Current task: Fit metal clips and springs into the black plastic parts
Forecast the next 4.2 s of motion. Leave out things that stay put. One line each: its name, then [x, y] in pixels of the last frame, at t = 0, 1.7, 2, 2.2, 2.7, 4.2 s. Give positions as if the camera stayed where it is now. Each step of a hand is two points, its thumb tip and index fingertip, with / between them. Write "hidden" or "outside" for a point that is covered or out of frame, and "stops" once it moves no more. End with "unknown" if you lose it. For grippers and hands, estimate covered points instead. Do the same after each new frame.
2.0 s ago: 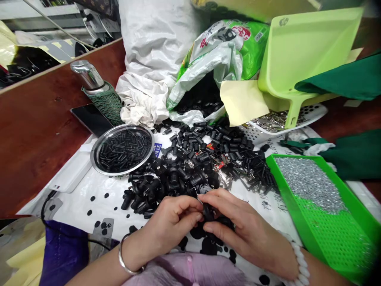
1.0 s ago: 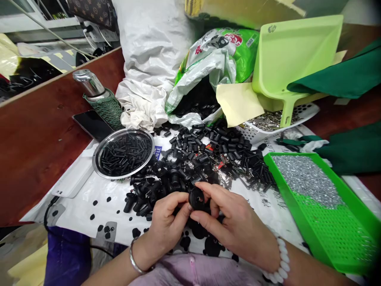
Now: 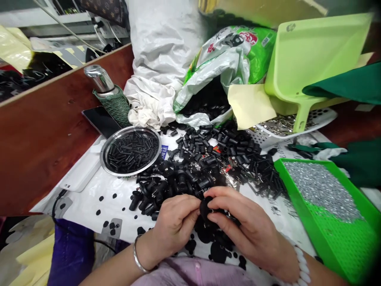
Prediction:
round black plastic part with metal clip: [206, 208] hidden [253, 184] [252, 183] [254, 213] [217, 212]
small black plastic sleeve: hidden hidden hidden [187, 141] [216, 201] [201, 211]
left hand: [198, 209]/[206, 210] [180, 140]/[178, 137] [182, 136]/[180, 133] [189, 144]/[187, 140] [214, 210]/[219, 197] [206, 212]/[207, 207]

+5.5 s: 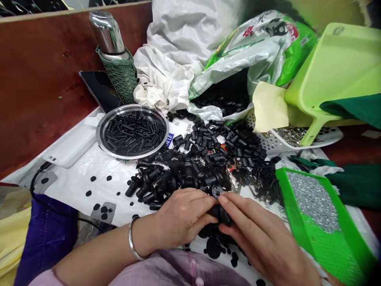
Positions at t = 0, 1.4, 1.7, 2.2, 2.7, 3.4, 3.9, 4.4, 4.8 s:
round black plastic part with metal clip: [221, 214] [212, 230] [217, 231] [214, 191] [228, 209] [225, 217] [226, 220] [218, 224] [216, 220]
small black plastic sleeve: [212, 211] [203, 226] [206, 227] hidden hidden hidden hidden hidden hidden
left hand: [218, 217]/[218, 210] [213, 238]/[202, 246] [217, 242]/[208, 249] [213, 200]/[219, 188] [213, 214]/[227, 193] [230, 240]/[255, 207] [230, 244]/[247, 215] [216, 234]/[235, 216] [218, 239]/[230, 205]
right hand: [229, 226]/[220, 201] [227, 245]/[209, 227] [229, 247]/[212, 223] [235, 209]/[237, 177] [229, 214]/[218, 206] [229, 222]/[213, 222] [221, 235]/[218, 218] [226, 227]/[212, 224] [215, 230]/[209, 216]

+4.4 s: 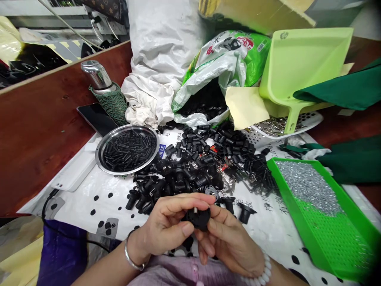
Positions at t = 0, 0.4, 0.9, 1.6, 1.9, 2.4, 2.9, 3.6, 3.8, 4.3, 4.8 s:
round black plastic part with metal clip: [199, 217] [199, 214] [203, 221] [207, 208] [211, 208] [209, 208] [204, 202] [199, 200] [195, 200] [195, 204] [196, 203]
left hand: [194, 225]/[209, 207] [199, 230]/[207, 199] [204, 245]/[216, 209] [208, 216]/[215, 203] [202, 210]/[209, 196] [200, 208]/[206, 198] [197, 206]/[200, 197] [197, 204]/[196, 196] [195, 207]/[198, 194] [197, 218]/[200, 204] [190, 204]/[190, 200]
right hand: [208, 219]/[198, 219] [201, 224]/[195, 213] [205, 235]/[198, 214] [208, 215]/[202, 209] [212, 221]/[212, 191] [205, 215]/[205, 198] [202, 219]/[204, 180] [193, 208]/[196, 186] [188, 209]/[192, 184] [185, 218]/[192, 190] [193, 220]/[196, 186]

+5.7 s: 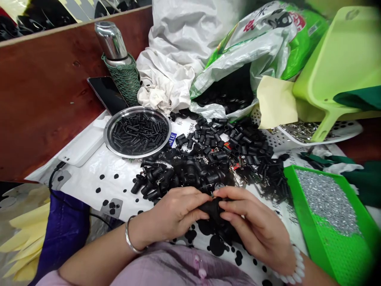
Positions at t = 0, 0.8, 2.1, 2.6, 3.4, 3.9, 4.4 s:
round black plastic part with metal clip: [215, 211] [222, 218] [211, 206] [211, 201] [225, 181] [222, 193] [220, 189]
small black plastic sleeve: [205, 207] [211, 210] [205, 204] [203, 199] hidden hidden hidden
left hand: [209, 215]/[215, 203] [206, 189]/[206, 213] [200, 184]/[193, 207] [196, 189]/[196, 203] [208, 177]/[216, 183] [241, 220]/[239, 176] [226, 199]/[225, 173]
right hand: [228, 211]/[220, 210] [234, 220]/[228, 219] [217, 211]/[210, 195] [213, 212]/[206, 182] [216, 186]/[209, 180] [222, 199]/[217, 198] [226, 194]/[222, 184]

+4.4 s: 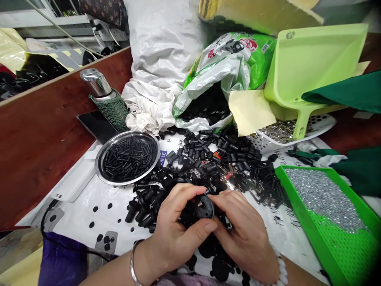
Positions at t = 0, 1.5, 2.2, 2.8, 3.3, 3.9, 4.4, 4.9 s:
round black plastic part with metal clip: [204, 207] [202, 203] [206, 210] [207, 224] [205, 229] [208, 220] [210, 227] [206, 225]
left hand: [210, 218]/[206, 191] [195, 208]/[207, 192] [199, 218]/[215, 205] [222, 252]/[222, 208] [224, 254]/[222, 206] [207, 227]/[219, 198] [206, 227]/[226, 210] [204, 221]/[217, 208]
right hand: [213, 211]/[206, 202] [206, 206]/[202, 216] [214, 210]/[205, 213] [211, 225]/[207, 206] [210, 232]/[200, 220] [211, 229]/[204, 214] [214, 229]/[204, 215] [210, 228]/[200, 216]

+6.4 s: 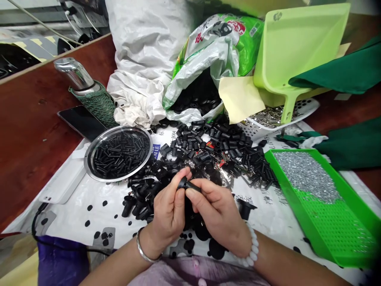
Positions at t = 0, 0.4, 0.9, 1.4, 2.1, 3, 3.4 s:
round black plastic part with metal clip: [182, 184] [179, 186] [186, 184] [185, 184] [193, 204] [196, 209] [198, 199]
left hand: [180, 192]/[184, 171] [178, 192]/[182, 171] [183, 191]/[188, 171] [183, 190]/[189, 171] [193, 226]/[194, 181] [202, 227]/[202, 193] [197, 213]/[198, 182]
right hand: [189, 189]/[186, 197] [186, 183]/[190, 199] [195, 198]/[192, 195] [192, 191]/[201, 207] [201, 207]/[195, 210] [200, 217]/[191, 200] [208, 206]/[201, 193]

